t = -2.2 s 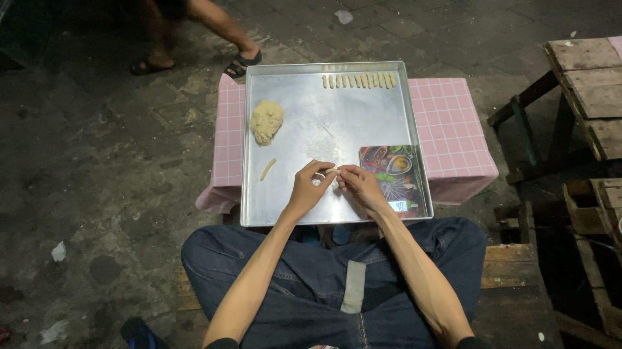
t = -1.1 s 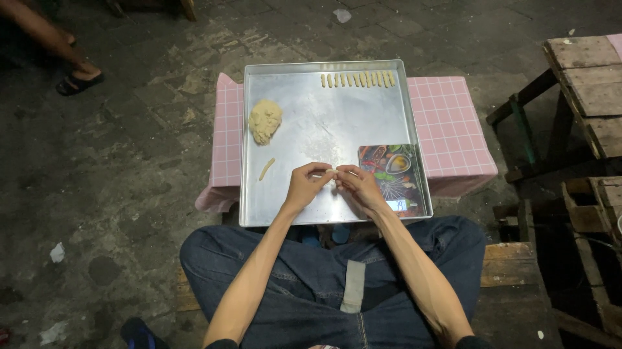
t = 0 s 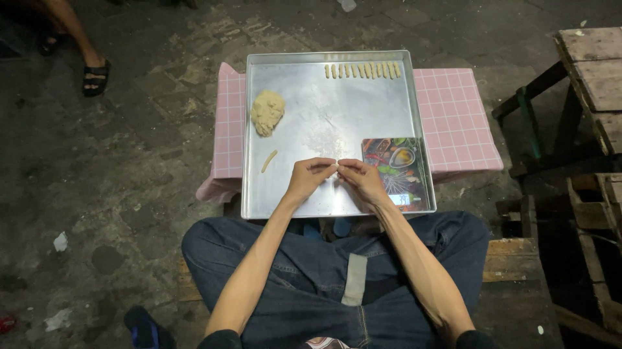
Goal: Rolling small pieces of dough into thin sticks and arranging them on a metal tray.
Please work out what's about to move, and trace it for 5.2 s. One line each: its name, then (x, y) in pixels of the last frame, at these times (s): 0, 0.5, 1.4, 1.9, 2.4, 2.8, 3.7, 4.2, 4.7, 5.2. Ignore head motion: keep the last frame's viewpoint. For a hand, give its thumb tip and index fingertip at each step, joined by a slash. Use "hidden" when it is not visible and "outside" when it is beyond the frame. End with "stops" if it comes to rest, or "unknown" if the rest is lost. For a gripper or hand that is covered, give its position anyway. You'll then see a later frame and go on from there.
short dough stick: (335, 166) (335, 167) (336, 167) (337, 166) (337, 166) (335, 166) (331, 167) (337, 164) (337, 163) (331, 154)
left hand: (338, 168)/(335, 161) (337, 169)/(335, 163) (339, 169)/(338, 164) (339, 166)/(339, 164) (335, 163)/(334, 166) (333, 162)/(334, 165) (330, 159)/(332, 165) (335, 166)/(337, 156) (335, 164)/(336, 158) (330, 152)/(326, 147)
right hand: (338, 168)/(338, 163) (335, 169)/(334, 164) (340, 167)/(338, 165) (339, 166)/(339, 162) (334, 170)/(337, 161) (335, 171)/(339, 157) (333, 173)/(340, 158) (340, 167)/(350, 150) (339, 166)/(349, 151) (337, 168)/(344, 152)

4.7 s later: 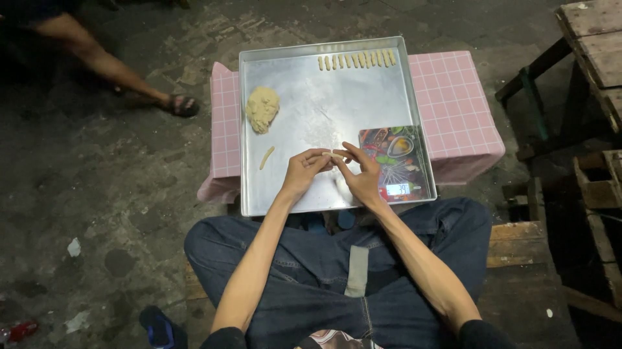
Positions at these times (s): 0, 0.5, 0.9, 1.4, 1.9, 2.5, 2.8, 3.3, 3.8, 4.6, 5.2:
short dough stick: (331, 155) (327, 146) (312, 88) (312, 68) (313, 68) (315, 66) (314, 65) (313, 64) hidden hidden (312, 65)
left hand: (329, 156)/(331, 150) (325, 144)/(321, 140) (313, 86)/(309, 79) (305, 66)/(307, 64) (308, 64)/(307, 64) (310, 62)/(308, 63) (311, 62)/(310, 62) (314, 72)/(307, 64) (309, 58)/(305, 59) (304, 60)/(305, 67) (266, 113)/(264, 118)
right hand: (333, 158)/(343, 142) (331, 160)/(337, 144) (376, 137)/(379, 124) (383, 132)/(388, 117) (384, 132)/(387, 121) (382, 134)/(381, 126) (381, 135)/(381, 129) (380, 135)/(380, 130) (380, 135)/(380, 130) (379, 135)/(377, 130) (363, 143)/(363, 137)

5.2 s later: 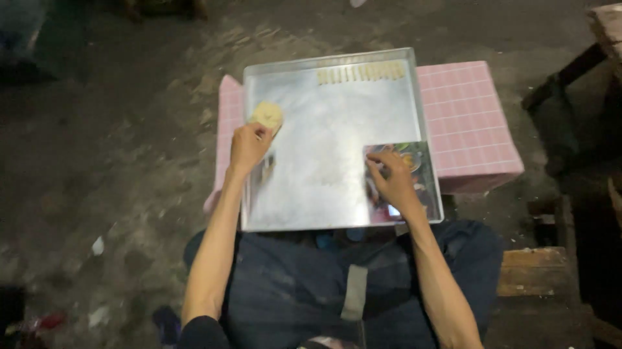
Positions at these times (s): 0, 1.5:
longer curved dough strip: (265, 168) (399, 174)
left hand: (270, 130)/(268, 134) (310, 184)/(310, 179)
right hand: (366, 163)/(365, 157) (410, 180)/(403, 164)

